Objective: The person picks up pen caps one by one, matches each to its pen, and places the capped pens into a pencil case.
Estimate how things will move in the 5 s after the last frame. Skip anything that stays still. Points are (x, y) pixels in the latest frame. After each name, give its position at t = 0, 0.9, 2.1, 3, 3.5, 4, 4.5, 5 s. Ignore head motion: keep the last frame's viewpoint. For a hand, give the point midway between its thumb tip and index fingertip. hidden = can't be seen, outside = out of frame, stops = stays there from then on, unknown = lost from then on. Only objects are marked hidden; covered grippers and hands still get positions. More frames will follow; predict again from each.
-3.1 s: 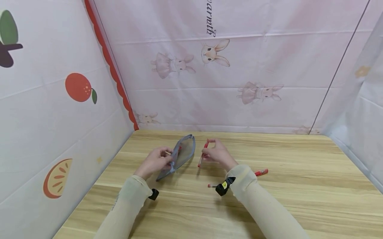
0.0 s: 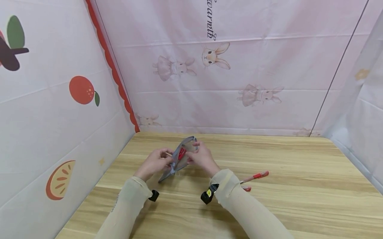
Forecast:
red capped pen: (251, 178) (251, 178) (251, 178) (251, 178) (251, 178) (251, 178) (250, 175) (247, 171)
right hand: (187, 149) (197, 147) (220, 150) (243, 157) (254, 162) (257, 166) (256, 163) (249, 162)

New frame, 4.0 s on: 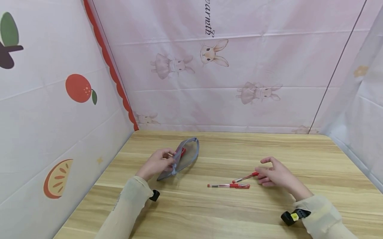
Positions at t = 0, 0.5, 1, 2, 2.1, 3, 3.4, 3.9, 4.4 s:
red capped pen: (249, 176) (248, 174) (246, 169) (245, 164) (245, 164) (243, 161) (238, 158) (229, 154) (213, 149)
right hand: (256, 164) (254, 161) (247, 160) (242, 159) (242, 159) (241, 154) (237, 149) (227, 145) (215, 142)

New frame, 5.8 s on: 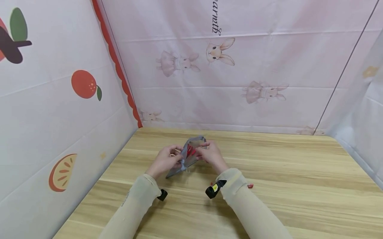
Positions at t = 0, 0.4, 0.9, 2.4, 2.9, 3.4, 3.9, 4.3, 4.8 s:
red capped pen: (250, 186) (250, 186) (250, 186) (250, 186) (232, 184) (231, 187) (235, 189) (235, 188) (236, 185)
right hand: (196, 147) (196, 146) (201, 146) (227, 164) (232, 172) (235, 172) (228, 177) (227, 177) (229, 174)

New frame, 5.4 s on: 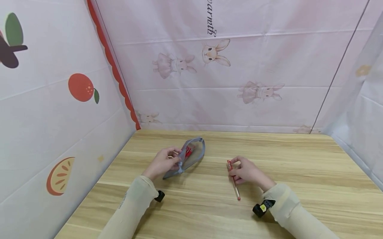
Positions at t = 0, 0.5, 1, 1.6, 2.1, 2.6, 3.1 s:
gray mesh pencil case: (189, 157) (189, 157) (191, 156) (197, 156) (200, 156) (201, 156) (205, 157)
red capped pen: (234, 180) (232, 170) (223, 158) (213, 149) (208, 152) (203, 158) hidden
left hand: (179, 156) (180, 156) (182, 156) (189, 156) (192, 154) (192, 154) (195, 156)
right hand: (227, 169) (228, 158) (222, 147) (217, 139) (213, 141) (211, 143) (220, 143)

